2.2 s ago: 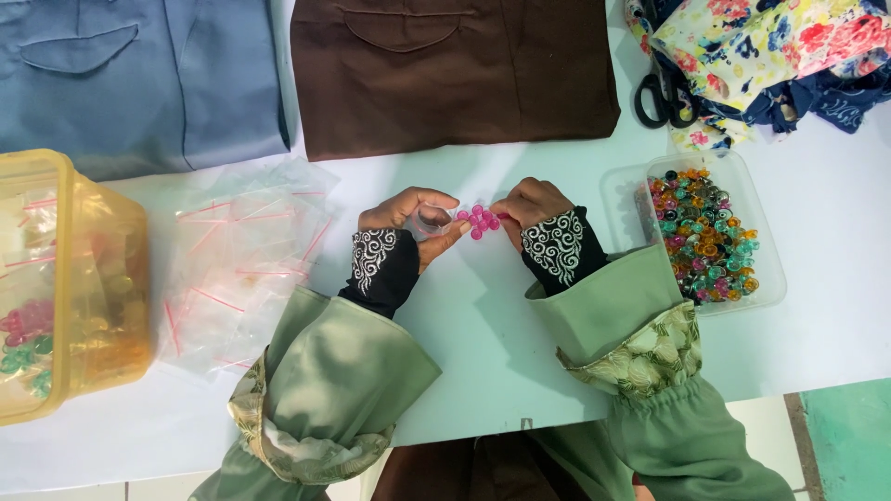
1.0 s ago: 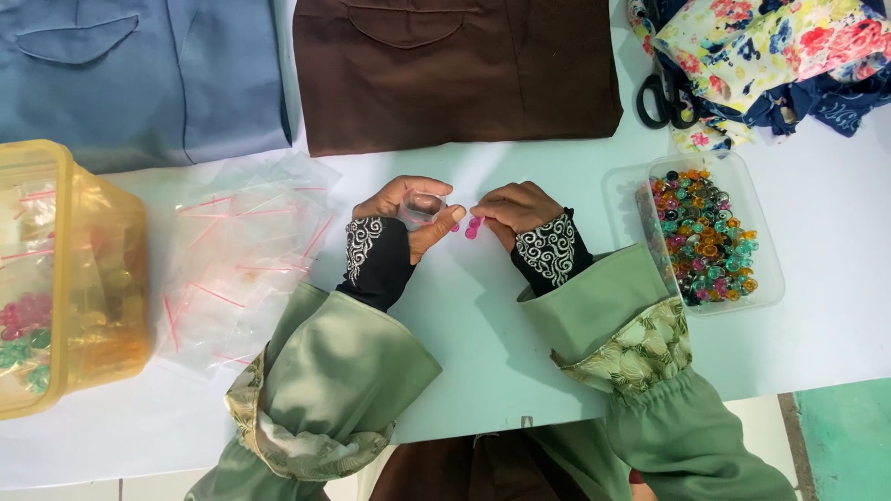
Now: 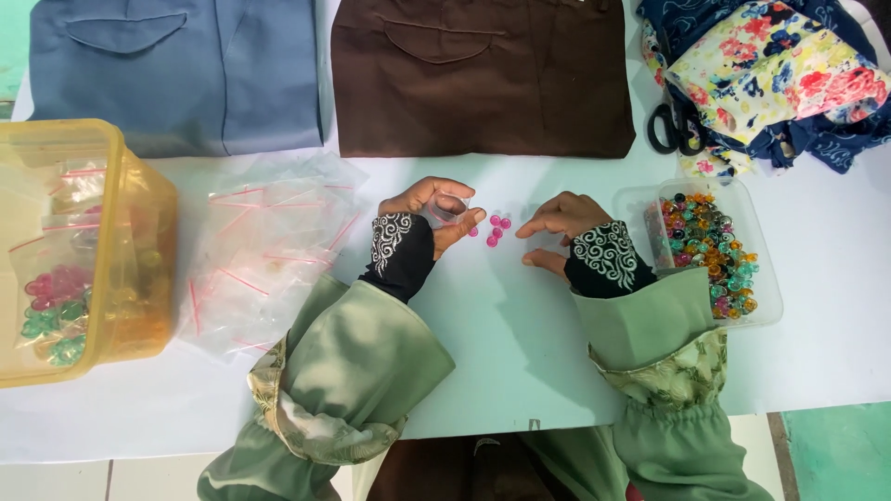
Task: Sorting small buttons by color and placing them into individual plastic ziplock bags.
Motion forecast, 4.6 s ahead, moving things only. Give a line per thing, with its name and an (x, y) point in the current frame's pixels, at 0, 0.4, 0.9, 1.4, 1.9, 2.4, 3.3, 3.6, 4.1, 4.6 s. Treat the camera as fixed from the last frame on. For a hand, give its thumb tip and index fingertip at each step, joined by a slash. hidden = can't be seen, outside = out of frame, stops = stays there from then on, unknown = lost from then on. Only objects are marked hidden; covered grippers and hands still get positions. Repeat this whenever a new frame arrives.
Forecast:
small clear ziplock bag: (444, 212) (448, 214) (450, 217) (446, 213) (448, 215) (447, 217) (439, 206) (446, 217) (477, 204) (479, 207)
pair of pink buttons: (496, 225) (496, 225) (496, 225) (496, 225) (482, 231) (497, 200) hidden hidden hidden hidden
pink button: (491, 241) (491, 241) (491, 241) (491, 241) (491, 241) (491, 241) (484, 228) (454, 209) hidden hidden
left hand: (481, 218)/(467, 196) (481, 217)/(469, 195) (485, 224)/(473, 203) (480, 221)/(469, 198) (482, 222)/(472, 201) (483, 222)/(470, 199) (472, 212)/(461, 187) (474, 223)/(465, 197) (488, 224)/(472, 187) (493, 235)/(484, 213)
right hand: (524, 253)/(524, 232) (516, 225)/(509, 212) (509, 214)/(507, 200) (490, 214)/(485, 196) (481, 239)/(477, 234) (507, 196)/(495, 197) (493, 226)/(486, 226) (463, 209)/(463, 193) (501, 191)/(506, 183) (503, 195)/(503, 186)

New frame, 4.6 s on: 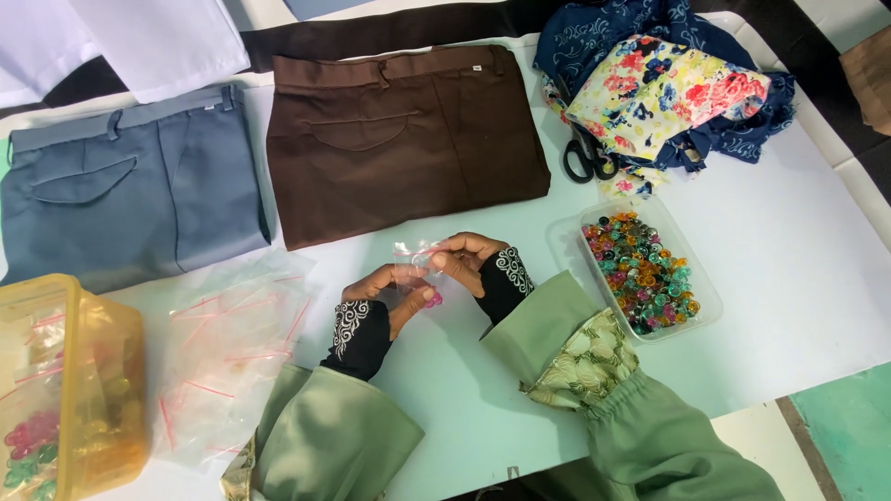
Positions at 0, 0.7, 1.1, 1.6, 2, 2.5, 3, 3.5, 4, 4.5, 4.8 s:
small clear ziplock bag: (419, 273) (421, 278) (419, 284) (417, 285) (424, 292) (424, 269) (417, 286) (414, 279) (419, 256) (433, 252) (414, 246)
left hand: (437, 295)/(426, 276) (412, 281)/(405, 269) (413, 281)/(405, 275) (411, 276)/(404, 279) (414, 281)/(414, 268) (435, 294)/(421, 268) (413, 277)/(407, 273) (406, 271)/(400, 270) (429, 291)/(418, 281) (435, 290)/(418, 257) (420, 275)/(414, 245)
right hand: (437, 258)/(437, 249) (427, 274)/(429, 266) (423, 275)/(426, 271) (420, 275)/(422, 277) (433, 258)/(432, 259) (437, 253)/(439, 250) (420, 274)/(422, 272) (425, 273)/(430, 270) (435, 257)/(438, 253) (440, 252)/(439, 247) (439, 254)/(440, 235)

